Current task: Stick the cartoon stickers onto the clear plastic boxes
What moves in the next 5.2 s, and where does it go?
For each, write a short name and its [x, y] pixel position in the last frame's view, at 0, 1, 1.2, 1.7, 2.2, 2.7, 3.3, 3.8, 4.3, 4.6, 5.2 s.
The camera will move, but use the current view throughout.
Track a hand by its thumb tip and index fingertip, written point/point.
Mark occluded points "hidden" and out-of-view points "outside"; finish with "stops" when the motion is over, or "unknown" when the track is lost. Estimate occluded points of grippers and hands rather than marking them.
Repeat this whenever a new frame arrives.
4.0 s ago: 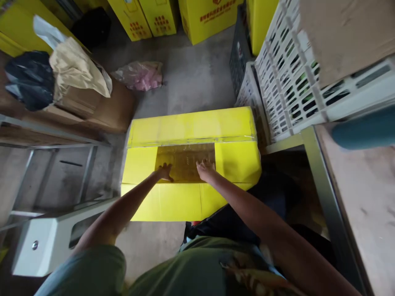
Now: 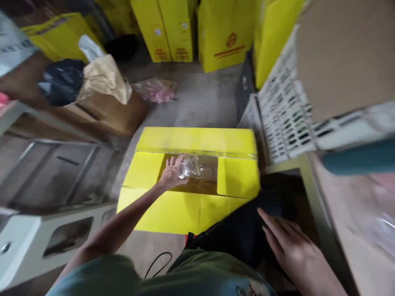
clear plastic box: [189, 167] hidden hidden hidden [322, 263] outside outside stops
left hand: [189, 180]/[187, 154] [208, 177]/[210, 165] unknown

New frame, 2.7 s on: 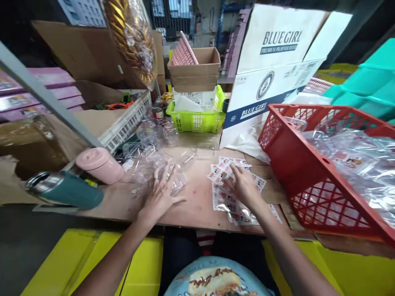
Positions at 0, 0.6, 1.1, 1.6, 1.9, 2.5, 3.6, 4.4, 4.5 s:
cartoon sticker sheet: [230, 187] [232, 185] [231, 187] [234, 190] [238, 190] [239, 201] [236, 199] stops
clear plastic box: [206, 152] [206, 152] [206, 152] [206, 152] [206, 152] [206, 152] [225, 164] [223, 174] [223, 173]
clear plastic box: [172, 181] [162, 188] stops
pink cartoon sticker: hidden hidden hidden hidden [230, 170] hidden [259, 137] [236, 168] [235, 168]
left hand: [183, 194]/[179, 165] [218, 187]/[216, 170] [220, 176]/[218, 169] [226, 169]/[226, 168] [227, 172]/[225, 170] [231, 177]/[233, 163] [238, 168]/[232, 153] [233, 173]/[230, 167] [233, 174]/[232, 168]
right hand: [221, 180]/[225, 166] [229, 174]/[233, 160] [228, 163]/[231, 167] [226, 169]/[224, 171] [234, 165]/[231, 170] [233, 168]/[232, 168] [246, 163]/[262, 140] [270, 182]/[243, 171] [266, 181]/[240, 171]

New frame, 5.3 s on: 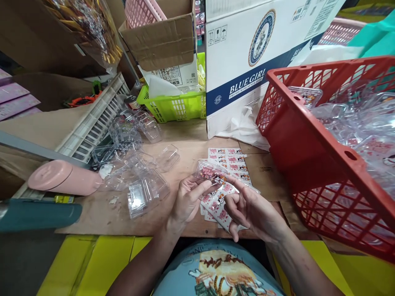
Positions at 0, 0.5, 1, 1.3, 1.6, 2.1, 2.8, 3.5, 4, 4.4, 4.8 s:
cartoon sticker sheet: [220, 205] [220, 205] [225, 196] [220, 194] [225, 194] [223, 195] [224, 191] [221, 190] [219, 201] stops
clear plastic box: [167, 157] [167, 157] [167, 157] [167, 157] [167, 157] [167, 157] [167, 157] [167, 157] [167, 157] [177, 151] [206, 172]
pink cartoon sticker: hidden hidden hidden hidden hidden hidden [220, 170] [239, 165] [232, 164] [226, 131] [233, 127]
left hand: [212, 183]/[213, 177] [206, 177]/[208, 177] [215, 177]/[208, 165] [213, 174]/[211, 171] [222, 180]/[220, 173] [211, 194]/[212, 186] [211, 182]/[214, 179] [204, 177]/[201, 166] [214, 175]/[211, 160] [185, 157]/[187, 147] [203, 176]/[220, 174]
right hand: [241, 190]/[219, 175] [226, 187]/[252, 157] [379, 170]/outside outside/[381, 159] outside/[372, 130] [223, 166]/[222, 168] [226, 171]/[223, 174] [241, 165]/[237, 169] [242, 159]/[239, 162] [209, 180]/[230, 138] [211, 187]/[239, 133]

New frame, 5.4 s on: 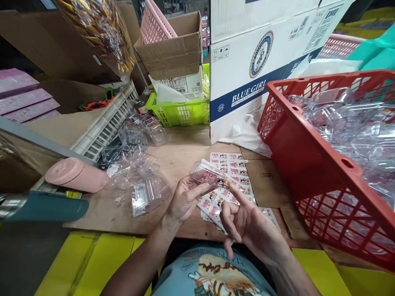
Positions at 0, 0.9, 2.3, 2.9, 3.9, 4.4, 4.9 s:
cartoon sticker sheet: [219, 203] [219, 203] [215, 200] [208, 180] [215, 190] [219, 211] [212, 211]
clear plastic box: [208, 176] [207, 176] [259, 162] stops
left hand: [212, 185]/[211, 175] [211, 185]/[212, 176] [210, 180]/[208, 175] [201, 177]/[205, 177] [204, 181]/[203, 178] [202, 183]/[198, 177] [206, 190]/[203, 188]
right hand: [252, 209]/[225, 183] [236, 198]/[218, 180] [215, 175]/[213, 176] [205, 180]/[204, 174] [218, 171]/[216, 178] [217, 178]/[213, 179] [209, 184]/[208, 186]

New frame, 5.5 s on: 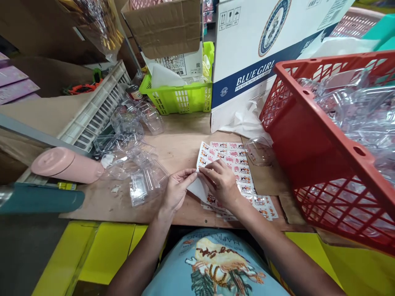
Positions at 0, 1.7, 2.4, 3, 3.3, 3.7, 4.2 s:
cartoon sticker sheet: [205, 173] [179, 129] stops
clear plastic box: [157, 178] [157, 178] [153, 178] [189, 169] [205, 175] stops
pink cartoon sticker: [201, 165] [197, 144] [206, 143] [214, 141] [211, 176] [208, 174] [206, 174]
left hand: [198, 175]/[197, 172] [165, 147]/[159, 137] [159, 189]/[153, 165] [190, 171]/[195, 165] [206, 180]/[204, 170] [209, 181]/[208, 173] [209, 181]/[208, 173]
right hand: [201, 174]/[197, 172] [193, 180]/[200, 147] [171, 182]/[149, 147] [218, 188]/[212, 156] [221, 183]/[217, 184] [219, 177]/[217, 183] [215, 176]/[214, 182]

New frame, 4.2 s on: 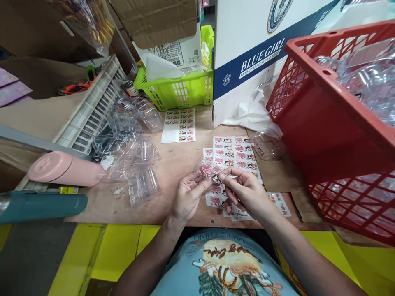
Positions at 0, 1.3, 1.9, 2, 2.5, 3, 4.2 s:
left hand: [214, 181]/[213, 172] [196, 169]/[203, 166] [194, 169]/[207, 168] [194, 170]/[208, 168] [195, 170]/[207, 168] [205, 175]/[209, 173] [198, 137]/[188, 129]
right hand: [220, 176]/[220, 182] [222, 172]/[224, 181] [217, 174]/[220, 181] [216, 173]/[220, 181] [214, 174]/[220, 182] [214, 174]/[220, 184] [219, 161]/[213, 154]

